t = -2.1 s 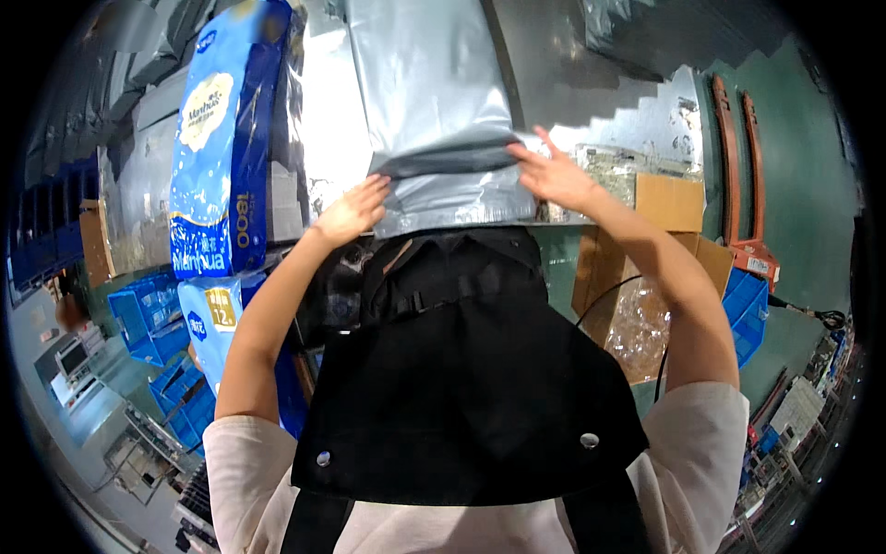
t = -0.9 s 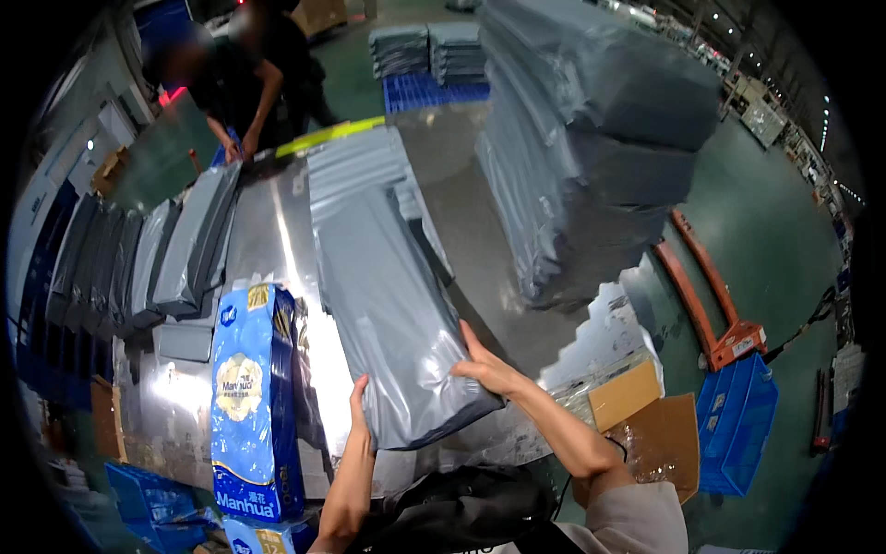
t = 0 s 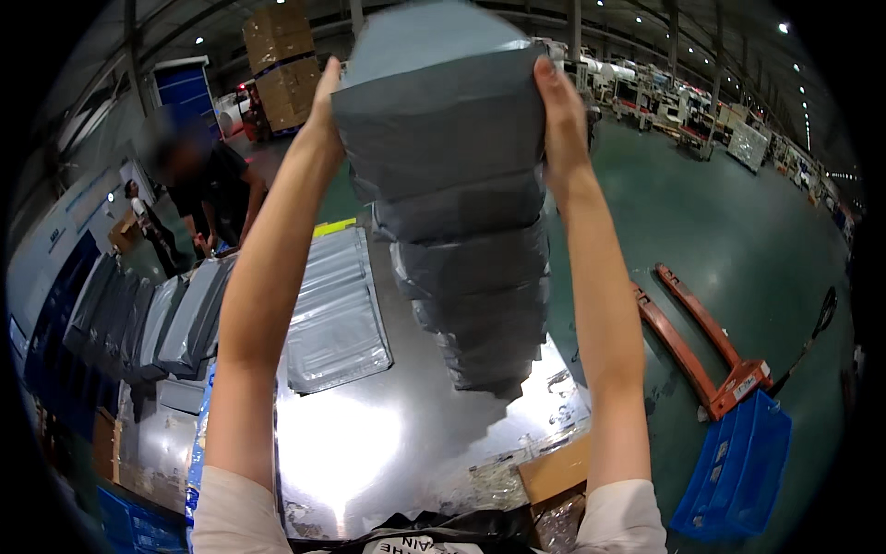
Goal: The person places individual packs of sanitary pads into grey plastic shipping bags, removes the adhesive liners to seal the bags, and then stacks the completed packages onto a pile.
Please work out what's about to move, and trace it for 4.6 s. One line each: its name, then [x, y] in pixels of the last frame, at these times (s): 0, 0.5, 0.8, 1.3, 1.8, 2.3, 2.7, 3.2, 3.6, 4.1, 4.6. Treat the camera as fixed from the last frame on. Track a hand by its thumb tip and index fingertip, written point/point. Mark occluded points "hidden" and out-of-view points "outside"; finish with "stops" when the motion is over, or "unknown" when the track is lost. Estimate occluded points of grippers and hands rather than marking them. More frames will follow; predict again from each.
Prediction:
filled grey shipping bag: [440, 90] [445, 117] [480, 106] [521, 92] [582, 187] stops
blue Manhua pack: [202, 436] [202, 436] [202, 436] [202, 436] [202, 436] [202, 436] [202, 436] [246, 443] [264, 430] [250, 397] [361, 393]
left hand: [340, 55]/[376, 63] [439, 104]/[425, 63] [389, 163]/[367, 129] [351, 217]/[357, 209] [376, 149]/[397, 150] [402, 182]/[416, 182] [397, 356]/[393, 337] [204, 484]/[205, 487] [267, 469]/[270, 472] [250, 425]/[271, 420] [337, 436]/[336, 431]
right hand: [538, 69]/[535, 61] [465, 85]/[483, 64] [513, 59]/[522, 58] [577, 76]/[575, 65] unknown

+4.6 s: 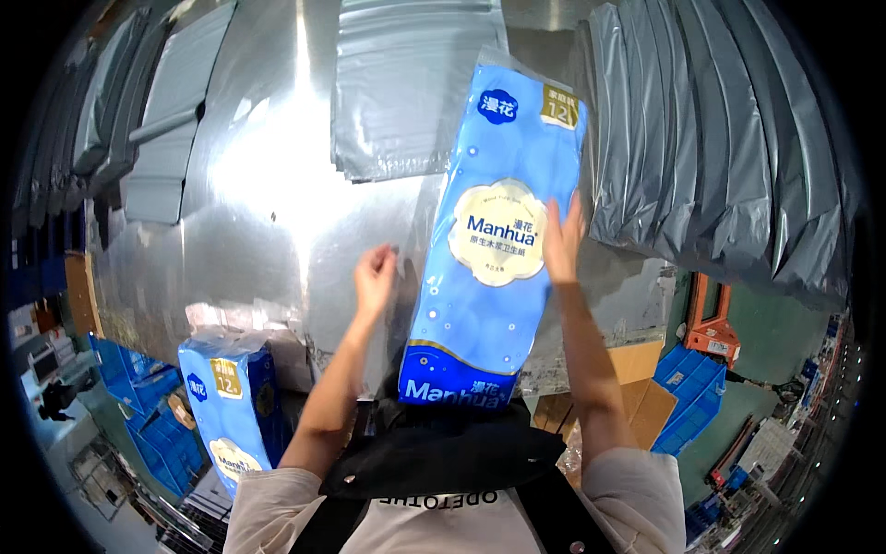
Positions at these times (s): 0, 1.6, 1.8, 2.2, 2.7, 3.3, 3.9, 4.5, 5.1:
blue Manhua pack: [494, 242] [445, 249] [441, 250] [448, 364] hidden hidden hidden hidden hidden
grey plastic shipping bag: [408, 97] [433, 62] [429, 76] [438, 225] [453, 259] [458, 303] [455, 311] [455, 311] [451, 301]
clear adhesive liner strip: hidden hidden hidden hidden hidden hidden [432, 375] [593, 408] hidden
left hand: [395, 256]/[392, 244] [373, 132]/[365, 137] [371, 153]/[362, 156] [397, 359]/[390, 344] [440, 364]/[436, 377] [401, 380]/[395, 383] [399, 378]/[396, 380] [390, 383]/[392, 385] [393, 370]/[418, 363]
right hand: [548, 209]/[571, 197] [507, 112]/[501, 115] [500, 126]/[503, 129] [515, 349]/[514, 334] [480, 353]/[492, 349] [450, 346]/[457, 325] [436, 379]/[438, 370] [585, 429]/[589, 420] [528, 357]/[500, 354]

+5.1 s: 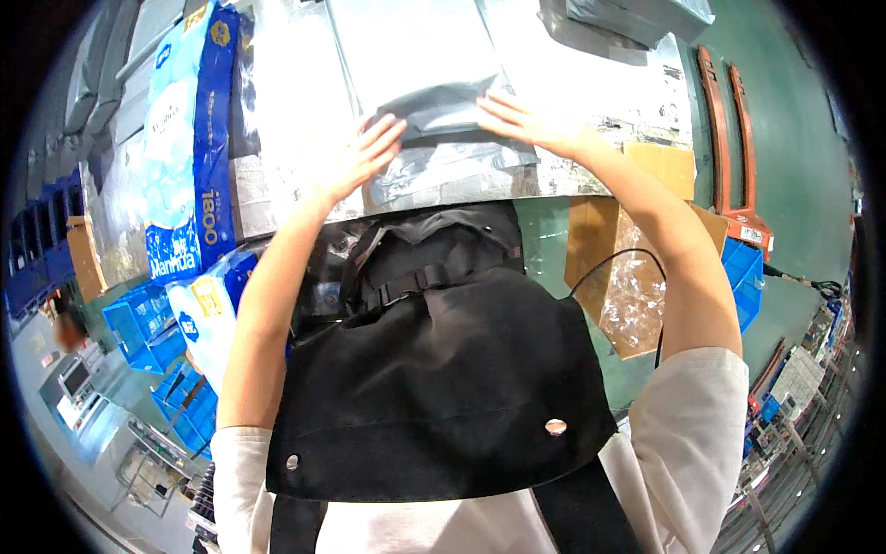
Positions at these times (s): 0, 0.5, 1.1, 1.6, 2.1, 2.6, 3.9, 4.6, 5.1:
grey plastic shipping bag: [422, 62] [406, 47] [395, 3] outside outside outside stops
blue Manhua pack: [191, 138] [191, 138] [191, 138] [191, 138] [191, 138] [218, 121] hidden [821, 365] hidden
blue Manhua pack: [215, 321] [215, 321] [215, 321] [215, 321] [215, 321] [215, 321] hidden hidden [167, 148]
left hand: [369, 159]/[397, 143] [327, 114]/[335, 105] [347, 23]/[368, 32] outside outside [209, 260]/[207, 254] unknown
right hand: [529, 121]/[492, 117] [514, 61]/[511, 57] outside [741, 16]/outside [739, 28]/[720, 20] [508, 76]/[507, 80] [767, 118]/[743, 37] [822, 365]/[820, 355] [726, 80]/[721, 73]

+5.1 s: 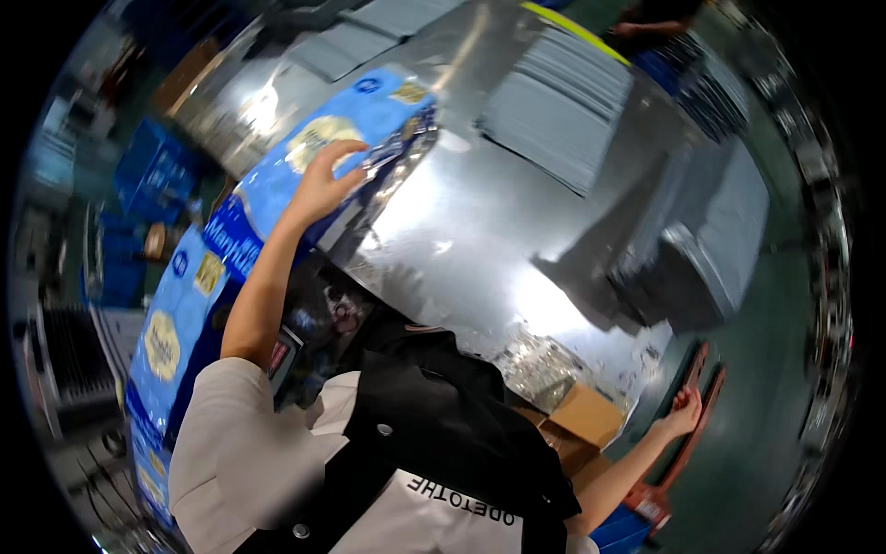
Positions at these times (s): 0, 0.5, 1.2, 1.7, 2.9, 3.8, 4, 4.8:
blue Manhua pack: [321, 163] [341, 174] [420, 170] [521, 234] [531, 186] [517, 237] [511, 237] hidden
grey plastic shipping bag: [551, 122] [551, 122] [551, 122] [551, 122] [580, 84] [570, 121] [561, 122] [533, 206]
left hand: [360, 173]/[362, 148] [234, 234]/[236, 220] [360, 202]/[382, 213] [479, 236]/[469, 226] [543, 96]/[541, 97] [515, 133]/[506, 135] [496, 144]/[491, 147] [489, 299]/[493, 284]
right hand: [694, 393]/[695, 387] [477, 238]/[479, 231] [462, 249]/[473, 236] [501, 326]/[524, 312] [578, 123]/[582, 132] [594, 188]/[592, 194] [582, 198]/[583, 204] [489, 299]/[494, 289]

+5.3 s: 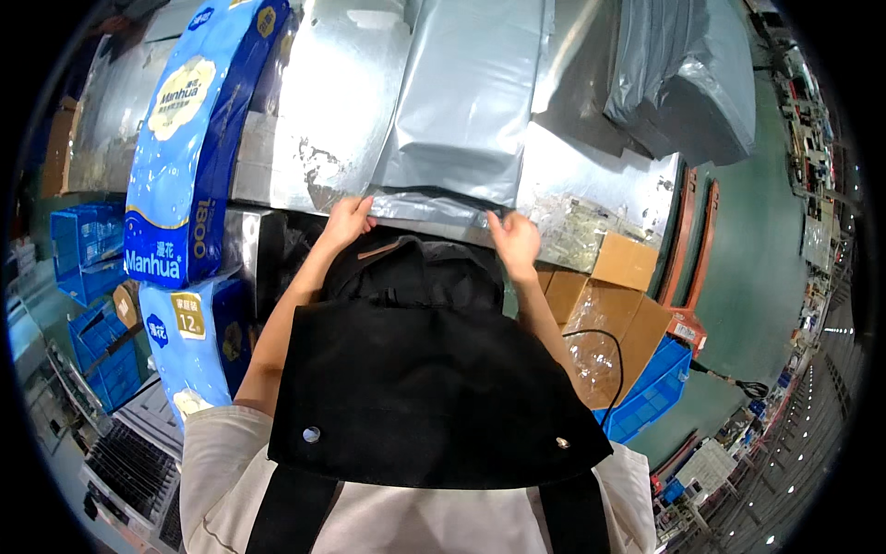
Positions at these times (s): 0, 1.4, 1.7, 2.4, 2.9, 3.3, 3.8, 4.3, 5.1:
grey plastic shipping bag: [460, 111] [449, 152] [447, 139] [462, 103] [457, 99] [586, 36] [803, 149] [765, 126] [777, 109]
clear adhesive liner strip: [432, 215] [530, 269] [577, 328] hidden hidden hidden hidden hidden hidden
left hand: [371, 198]/[370, 217] [338, 234]/[347, 231] [317, 206]/[315, 186] [343, 171]/[348, 162] [389, 85]/[391, 91] [508, 20]/[522, 36] unknown
right hand: [495, 215]/[508, 234] [541, 297]/[543, 288] [558, 316]/[558, 309] [548, 197]/[546, 194] [522, 114]/[516, 115] [669, 124]/[667, 82] [834, 214]/[825, 196] [799, 198]/[787, 181] [796, 229]/[787, 205]

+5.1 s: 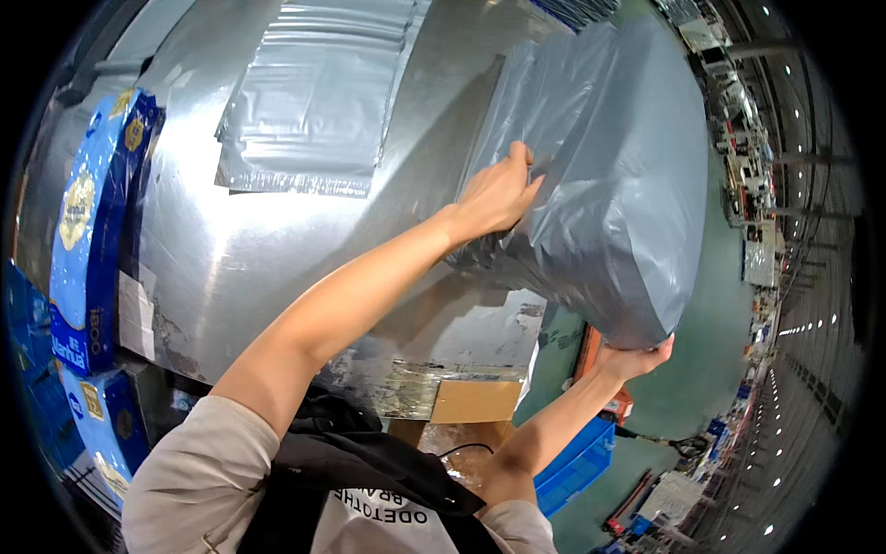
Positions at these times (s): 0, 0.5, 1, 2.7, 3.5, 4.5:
grey plastic shipping bag: [630, 194] [586, 142] stops
blue Manhua pack: [94, 222] [94, 222] [132, 172] [309, 262] [310, 301] [312, 289]
grey plastic shipping bag: [312, 111] [312, 111] [312, 111] [312, 111] [317, 112] [329, 117]
left hand: [534, 185]/[527, 170] [270, 169]/[258, 149] [83, 304]/[82, 297] [246, 349]/[239, 319] [282, 149]/[283, 145] [261, 166]/[260, 163]
right hand: [673, 337]/[665, 302] [591, 332]/[593, 309] [229, 299]/[239, 269] [334, 387]/[347, 351] [331, 145]/[339, 155] [380, 168]/[380, 171]

